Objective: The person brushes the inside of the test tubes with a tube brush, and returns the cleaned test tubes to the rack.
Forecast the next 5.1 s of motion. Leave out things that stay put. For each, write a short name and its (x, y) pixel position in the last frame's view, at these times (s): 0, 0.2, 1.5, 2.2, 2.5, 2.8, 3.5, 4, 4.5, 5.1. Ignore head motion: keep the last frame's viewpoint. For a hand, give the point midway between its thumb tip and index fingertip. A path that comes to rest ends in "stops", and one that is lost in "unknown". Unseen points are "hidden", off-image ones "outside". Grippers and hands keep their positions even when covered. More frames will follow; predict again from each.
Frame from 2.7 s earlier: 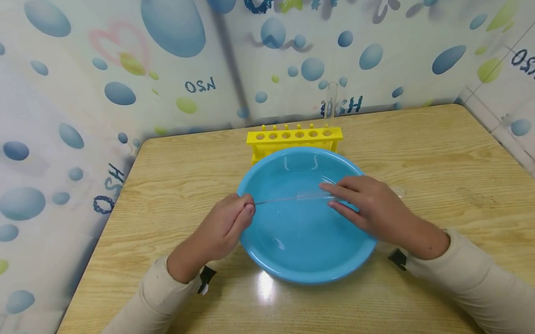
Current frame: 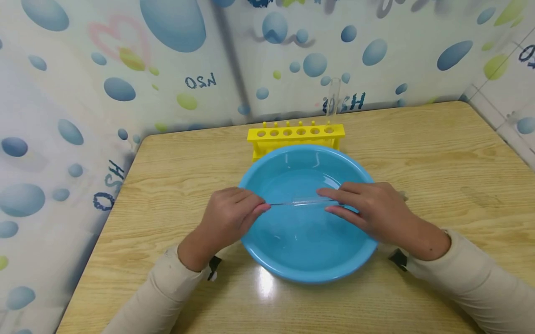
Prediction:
wire tube brush: (324, 201) (325, 201) (326, 203) (325, 198) (325, 203) (324, 204) (317, 208) (309, 209) (297, 208) (284, 207)
left hand: (263, 210) (261, 212) (262, 223) (263, 208) (264, 219) (262, 221) (253, 225) (247, 226) (235, 224) (220, 222)

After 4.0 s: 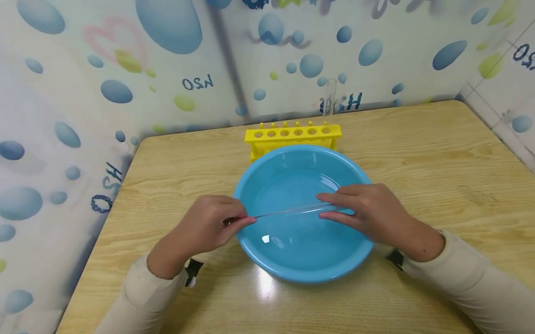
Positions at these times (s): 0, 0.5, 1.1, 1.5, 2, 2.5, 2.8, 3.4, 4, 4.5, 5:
wire tube brush: (306, 210) (294, 209) (281, 208) (271, 208) (265, 203) (271, 199) (274, 198) (276, 199) (279, 198) (296, 202) (310, 202)
left hand: (244, 227) (232, 225) (217, 223) (206, 223) (202, 211) (210, 209) (213, 209) (216, 209) (220, 209) (236, 221) (250, 220)

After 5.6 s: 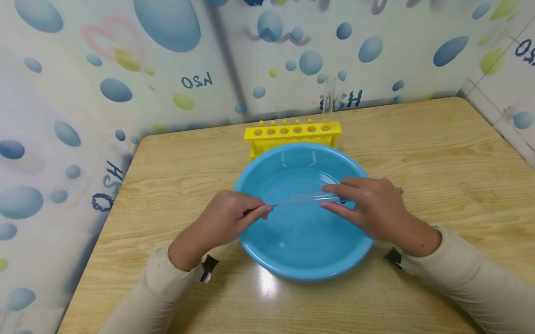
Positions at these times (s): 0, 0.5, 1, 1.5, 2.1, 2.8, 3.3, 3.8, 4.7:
left hand: (264, 217) (265, 214) (264, 200) (263, 198) (266, 199) (264, 206) (264, 211) (261, 212) (261, 206)

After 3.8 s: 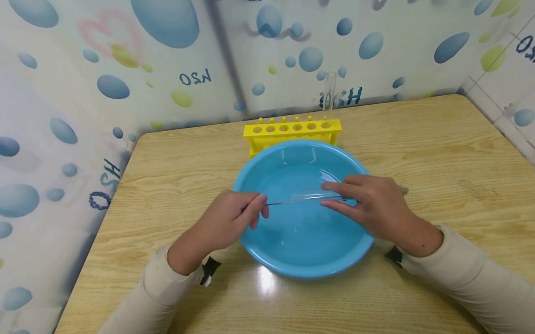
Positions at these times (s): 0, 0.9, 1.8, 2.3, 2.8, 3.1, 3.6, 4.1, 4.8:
wire tube brush: (323, 197) (321, 195) (301, 201) (288, 200) (274, 199) (266, 198) (259, 196) (264, 190) (271, 188)
left hand: (261, 210) (261, 204) (240, 215) (226, 211) (210, 206) (203, 204) (198, 199) (204, 194) (211, 191)

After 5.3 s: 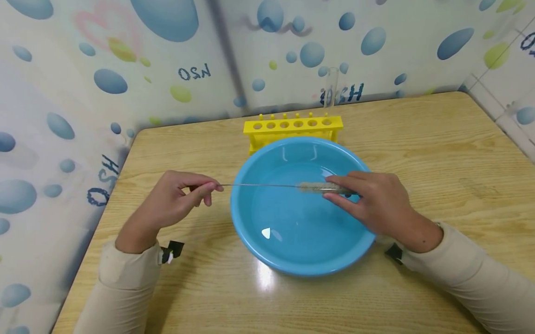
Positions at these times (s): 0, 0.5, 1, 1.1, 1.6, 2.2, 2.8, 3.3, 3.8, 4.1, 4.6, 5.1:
wire tube brush: (274, 186) (281, 188) (299, 191) (303, 191) (315, 191) (322, 190) (328, 189) (326, 190) (326, 192) stops
left hand: (213, 189) (221, 194) (239, 203) (241, 204) (254, 203) (262, 198) (267, 198) (260, 200) (258, 201) (263, 196) (267, 198) (263, 207)

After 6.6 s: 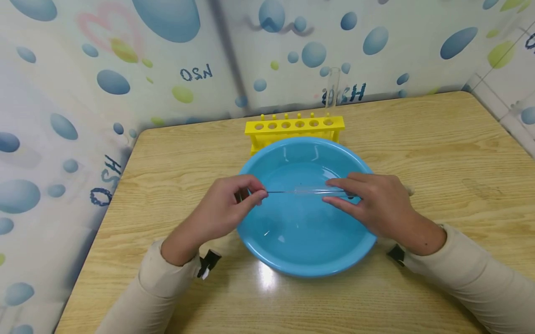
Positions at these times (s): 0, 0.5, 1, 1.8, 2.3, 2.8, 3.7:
clear glass test tube: (353, 192) (352, 192) (349, 196) (344, 197) stops
wire tube brush: (326, 192) (328, 195) (322, 199) (314, 202) (309, 202) (298, 202) (278, 201)
left hand: (262, 198) (268, 211) (262, 216) (253, 219) (247, 218) (239, 215) (215, 214)

